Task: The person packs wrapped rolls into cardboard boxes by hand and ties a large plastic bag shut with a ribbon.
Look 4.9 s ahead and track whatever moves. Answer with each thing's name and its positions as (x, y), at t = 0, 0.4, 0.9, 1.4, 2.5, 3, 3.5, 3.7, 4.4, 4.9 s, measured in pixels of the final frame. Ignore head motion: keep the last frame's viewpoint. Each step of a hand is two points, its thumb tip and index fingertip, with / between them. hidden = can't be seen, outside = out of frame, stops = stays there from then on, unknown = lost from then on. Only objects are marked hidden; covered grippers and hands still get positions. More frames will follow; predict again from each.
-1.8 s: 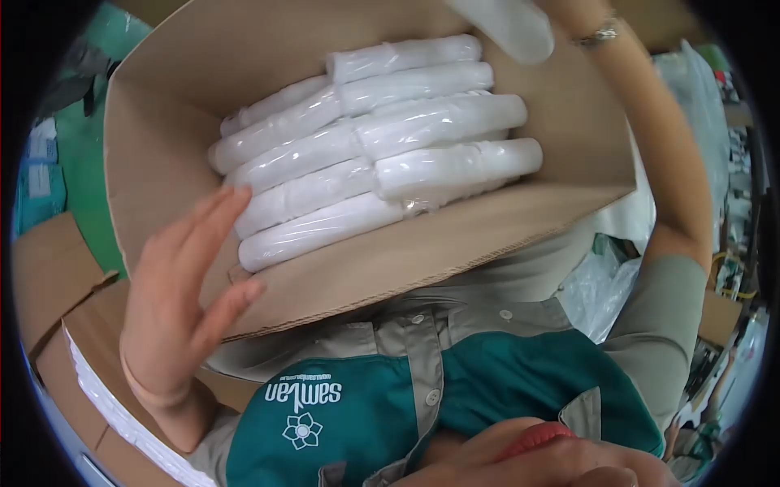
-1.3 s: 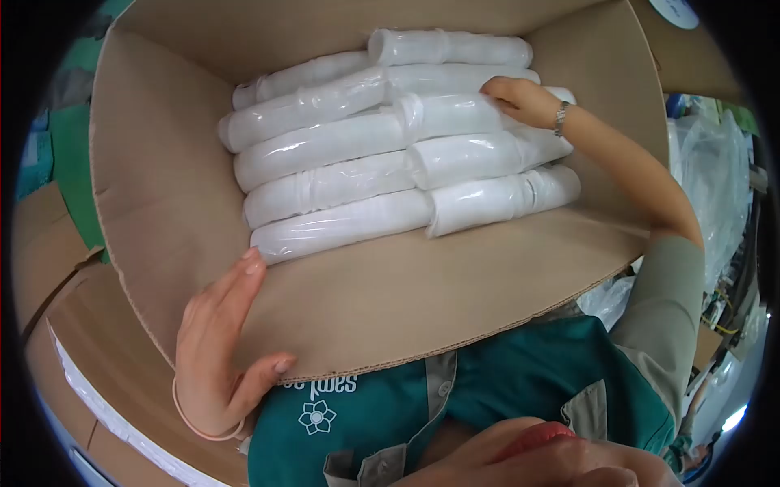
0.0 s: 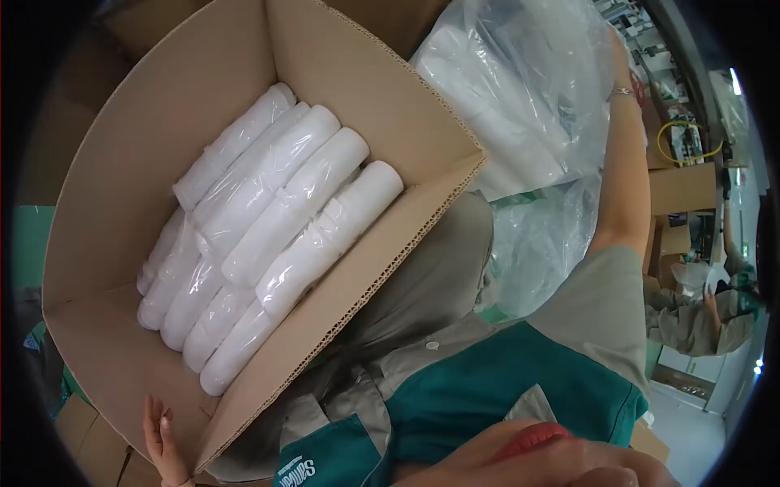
wrapped white roll: (585, 67) (667, 96) (696, 166) (442, 81) (442, 81) (442, 81) (442, 81) (442, 81) (442, 81) (680, 124)
wrapped white roll: hidden hidden hidden hidden (699, 145) (581, 29) (587, 88) (626, 78) (211, 120) (490, 27)
left hand: (392, 139)/(397, 103) (440, 106)/(421, 69) (465, 124)/(460, 81) (327, 141)/(335, 73) (204, 307)/(187, 249) (187, 281)/(177, 248) (185, 279)/(176, 246) (187, 284)/(177, 246) (230, 323)/(217, 306) (211, 317)/(205, 278)

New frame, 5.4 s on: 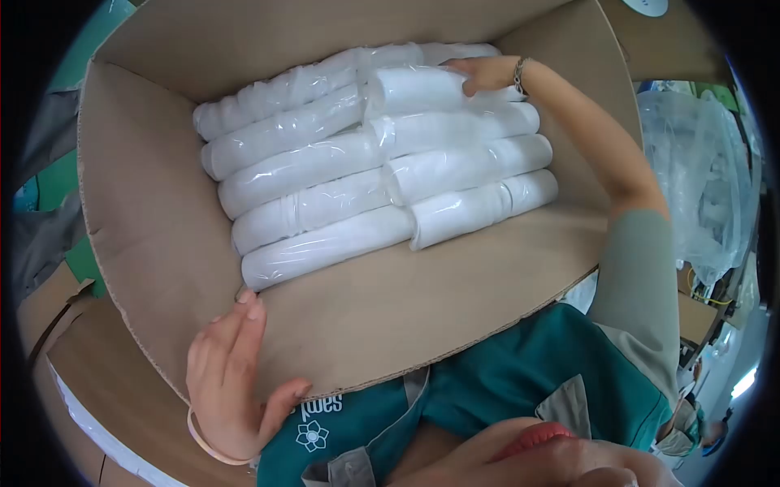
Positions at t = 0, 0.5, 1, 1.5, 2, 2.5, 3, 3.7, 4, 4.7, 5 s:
wrapped white roll: (441, 89) (517, 114) stops
wrapped white roll: hidden hidden hidden outside (146, 204) (279, 278) (279, 278) (341, 201) (478, 33) (532, 77) (422, 40)
left hand: (161, 387)/(148, 363) (169, 404)/(146, 373) (185, 428)/(147, 399) (185, 431)/(159, 400) (185, 431)/(165, 400) (183, 433)/(162, 399) (180, 422)/(148, 384) (178, 411)/(147, 375) (168, 396)/(151, 364) (166, 391)/(150, 366) (167, 395)/(142, 369)

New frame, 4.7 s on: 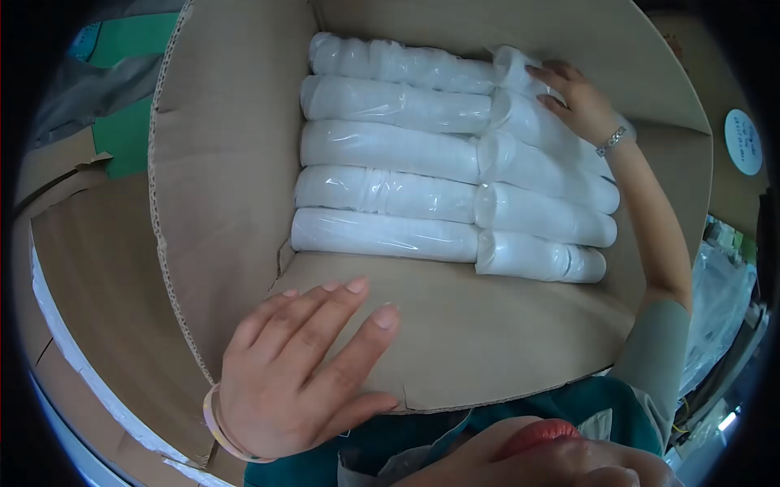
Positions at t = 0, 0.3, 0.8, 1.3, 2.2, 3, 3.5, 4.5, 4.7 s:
wrapped white roll: (555, 93) (452, 62) (276, 87) stops
wrapped white roll: hidden hidden hidden hidden hidden (224, 134) (235, 248) (227, 443) (227, 443)
left hand: (200, 369)/(186, 345) (200, 372)/(179, 346) (198, 384)/(165, 351) (192, 380)/(166, 344) (193, 378)/(167, 344) (192, 381)/(172, 349) (192, 385)/(176, 354) (195, 397)/(163, 373) (200, 384)/(171, 361)

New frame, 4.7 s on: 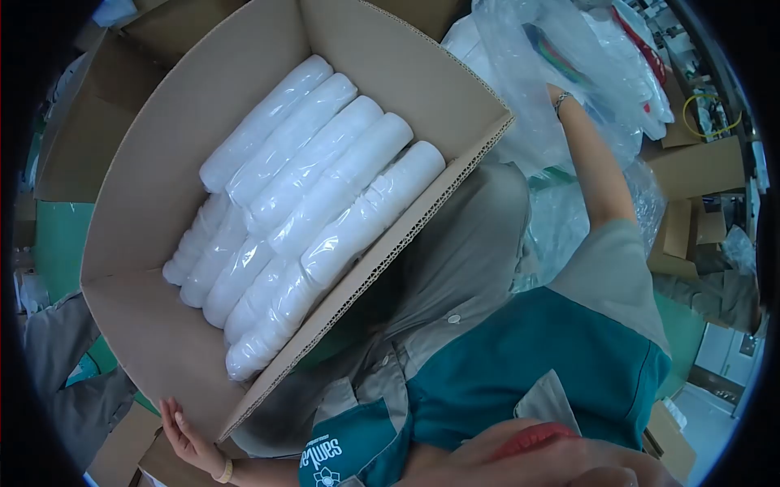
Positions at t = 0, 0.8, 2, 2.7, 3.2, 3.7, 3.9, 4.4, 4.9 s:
wrapped white roll: hidden hidden hidden (582, 102) (714, 175) (649, 137) (607, 161) (635, 169) (635, 169)
left hand: (293, 234)/(277, 179) (445, 160)/(458, 96) (197, 271)/(178, 236) (203, 269)/(184, 228) (202, 223)/(197, 190) (215, 222)/(207, 191) (218, 223)/(209, 192) (219, 221)/(211, 188) (222, 220)/(214, 186)

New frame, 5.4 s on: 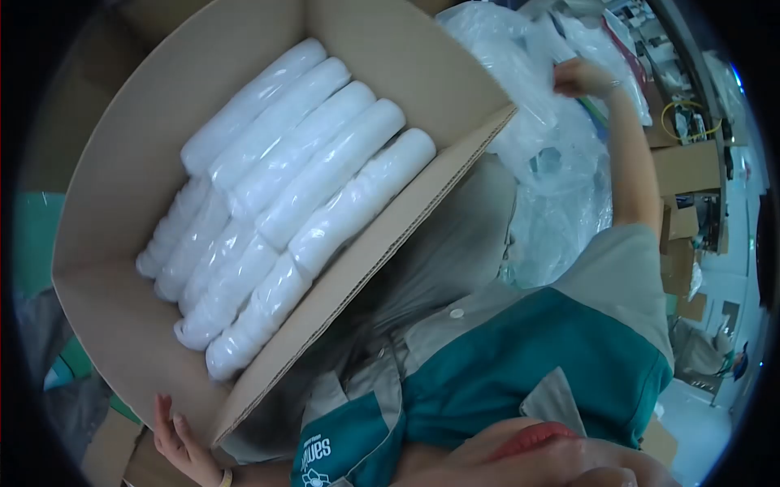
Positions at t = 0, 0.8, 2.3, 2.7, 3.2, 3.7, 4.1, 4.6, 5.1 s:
wrapped white roll: hidden hidden (233, 289) (245, 298) (304, 181) (436, 108) (495, 54) (440, 70) (467, 114)
left hand: (176, 390)/(162, 373) (177, 387)/(164, 372) (191, 400)/(177, 385) (191, 401)/(178, 386) (191, 393)/(176, 376) (177, 389)/(169, 374) stops
right hand: (491, 100)/(498, 94) (523, 65)/(523, 65) (219, 300)/(225, 297) (266, 266)/(253, 264) outside (528, 67)/(523, 59) (510, 66)/(512, 64) (520, 68)/(520, 65) (618, 143)/(616, 144)

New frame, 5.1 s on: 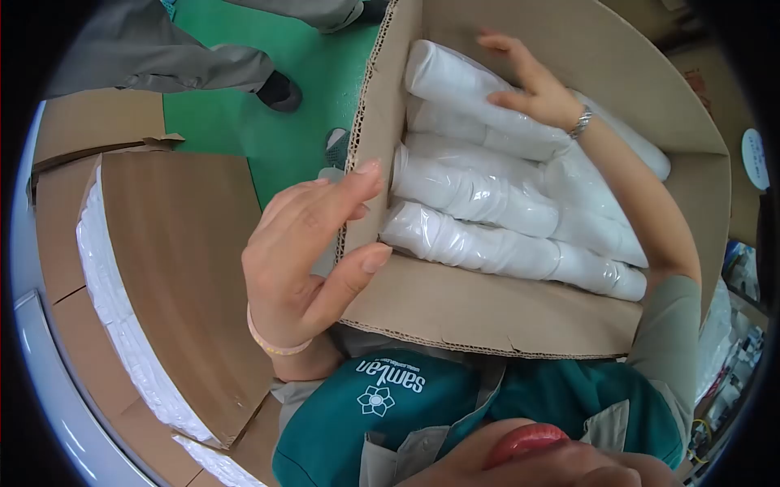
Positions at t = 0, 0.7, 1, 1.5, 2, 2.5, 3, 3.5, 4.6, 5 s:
wrapped white roll: (487, 97) (78, 347) (94, 343) (135, 387) stops
wrapped white roll: hidden hidden hidden hidden hidden hidden (155, 218) hidden hidden (113, 230)
left hand: (155, 373)/(145, 358) (162, 380)/(108, 348) (165, 348)/(110, 301) (130, 405)/(101, 387) (131, 405)/(109, 389) (132, 395)/(112, 378) (133, 391)/(111, 375) (136, 394)/(111, 377) (134, 403)/(108, 387) (129, 377)/(107, 360)
right hand: (628, 147)/(625, 148) (109, 199)/(114, 201) (121, 224)/(124, 227) (145, 218)/(146, 220) (166, 225)/(169, 225) (130, 155)/(133, 154) (151, 194)/(156, 192) (133, 276)/(110, 268) (223, 206)/(192, 187) (204, 129)/(184, 117)

